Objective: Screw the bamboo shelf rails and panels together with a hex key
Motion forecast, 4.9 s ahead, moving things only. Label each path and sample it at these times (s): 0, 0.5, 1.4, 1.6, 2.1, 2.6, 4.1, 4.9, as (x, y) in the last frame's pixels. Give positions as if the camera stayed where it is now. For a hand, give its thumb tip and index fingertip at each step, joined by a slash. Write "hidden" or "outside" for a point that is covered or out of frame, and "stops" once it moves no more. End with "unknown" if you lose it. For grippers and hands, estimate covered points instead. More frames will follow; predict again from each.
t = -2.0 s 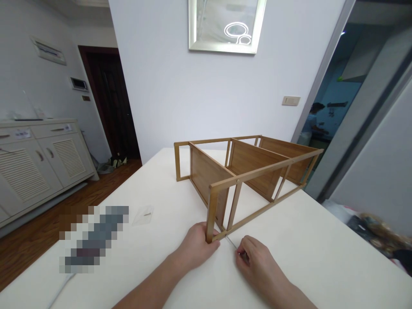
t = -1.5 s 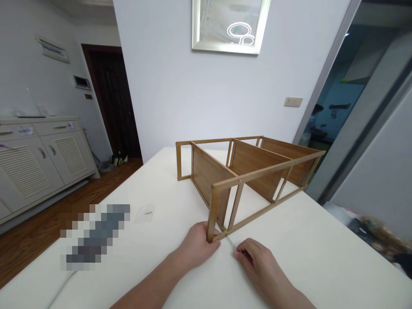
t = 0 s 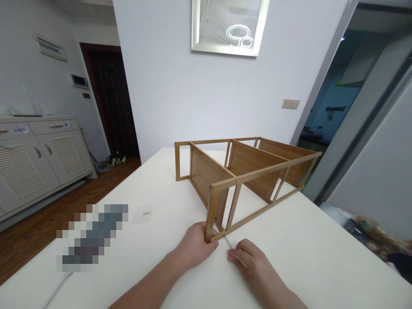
right hand: (233, 252)/(229, 257) (234, 253)/(225, 252) (241, 251)/(233, 244) (245, 253)/(236, 252) (246, 254)/(236, 254) (242, 249)/(238, 256) (242, 249)/(241, 254) (237, 248)/(236, 258)

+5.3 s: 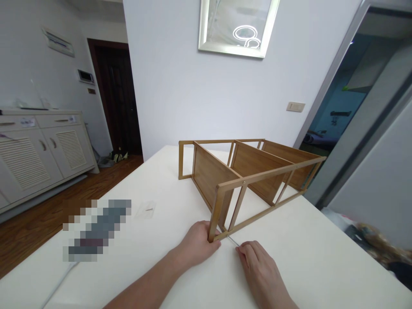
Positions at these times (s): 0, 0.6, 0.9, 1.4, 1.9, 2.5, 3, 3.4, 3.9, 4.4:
right hand: (242, 248)/(240, 257) (239, 246)/(241, 256) (236, 249)/(237, 257) (238, 250)/(236, 259) (238, 249)/(237, 259) (241, 247)/(240, 256) (234, 250)/(233, 259) (236, 253)/(230, 257) (238, 253)/(234, 258) (239, 253)/(231, 250)

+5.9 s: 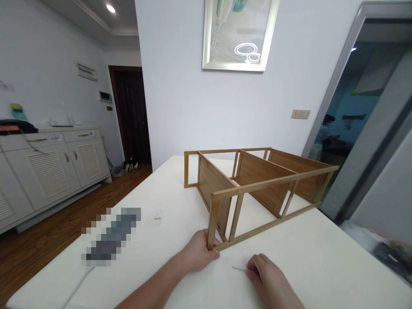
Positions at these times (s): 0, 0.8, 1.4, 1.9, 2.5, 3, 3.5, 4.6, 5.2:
small silver hex key: (240, 269) (258, 205) (230, 177) (222, 183) (218, 184) (217, 184) (214, 184) (217, 178) (219, 179)
three-tier bamboo shelf: (255, 189) (270, 187) (264, 183) (263, 185) (266, 186) (264, 185) (261, 184) stops
left hand: (219, 255)/(219, 251) (206, 196)/(203, 178) (216, 184)/(216, 184) (214, 184)/(213, 185) (213, 184)/(212, 183) (213, 182)/(212, 179) stops
right hand: (252, 267)/(248, 272) (262, 205)/(255, 210) (229, 174)/(231, 176) (225, 181)/(220, 183) (227, 181)/(219, 188) (224, 180)/(217, 186) (223, 180)/(215, 184) (224, 178)/(211, 183) (220, 175)/(219, 172)

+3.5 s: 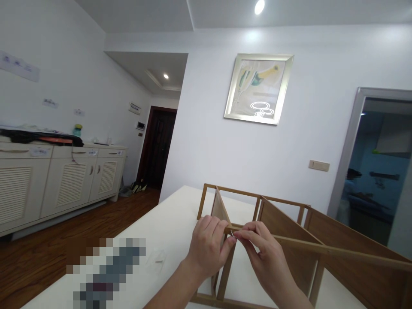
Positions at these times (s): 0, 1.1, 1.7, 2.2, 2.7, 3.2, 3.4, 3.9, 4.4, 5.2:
small silver hex key: (233, 234) (236, 228) (238, 229) (235, 231) (234, 233) (234, 234) (234, 234) (233, 233) (224, 305) (215, 298)
left hand: (232, 235)/(229, 227) (230, 233)/(230, 227) (230, 232)/(230, 228) (229, 232)/(231, 228) (230, 231)/(230, 228) (229, 232)/(229, 227) (230, 233)/(230, 226) (230, 233)/(229, 223) (210, 278)/(219, 270) (212, 296)/(212, 287)
right hand: (242, 232)/(234, 235) (243, 230)/(229, 232) (240, 225)/(238, 221) (242, 223)/(239, 226) (244, 234)/(238, 224) (244, 234)/(236, 229) (243, 231)/(237, 236) (240, 227)/(235, 234) (229, 300)/outside (222, 293)/(218, 300)

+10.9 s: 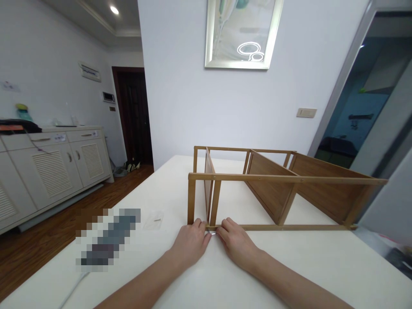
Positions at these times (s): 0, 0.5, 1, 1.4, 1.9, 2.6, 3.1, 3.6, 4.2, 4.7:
small silver hex key: (212, 233) (211, 241) (230, 233) (252, 239) (261, 232) stops
three-tier bamboo shelf: (268, 185) (268, 186) (254, 185) (251, 187) stops
left hand: (208, 231)/(206, 227) (195, 229)/(205, 225) (175, 220)/(182, 220) (183, 224)/(188, 227) (241, 225)/(245, 227) (242, 229)/(245, 229) (251, 235)/(247, 231) stops
right hand: (221, 233)/(219, 239) (225, 237)/(220, 244) (242, 231)/(235, 236) (266, 240)/(258, 243) (271, 234)/(267, 237) (273, 235)/(264, 237) (270, 238)/(260, 239) (268, 235)/(258, 236) (264, 231)/(261, 233) (263, 232)/(264, 235)

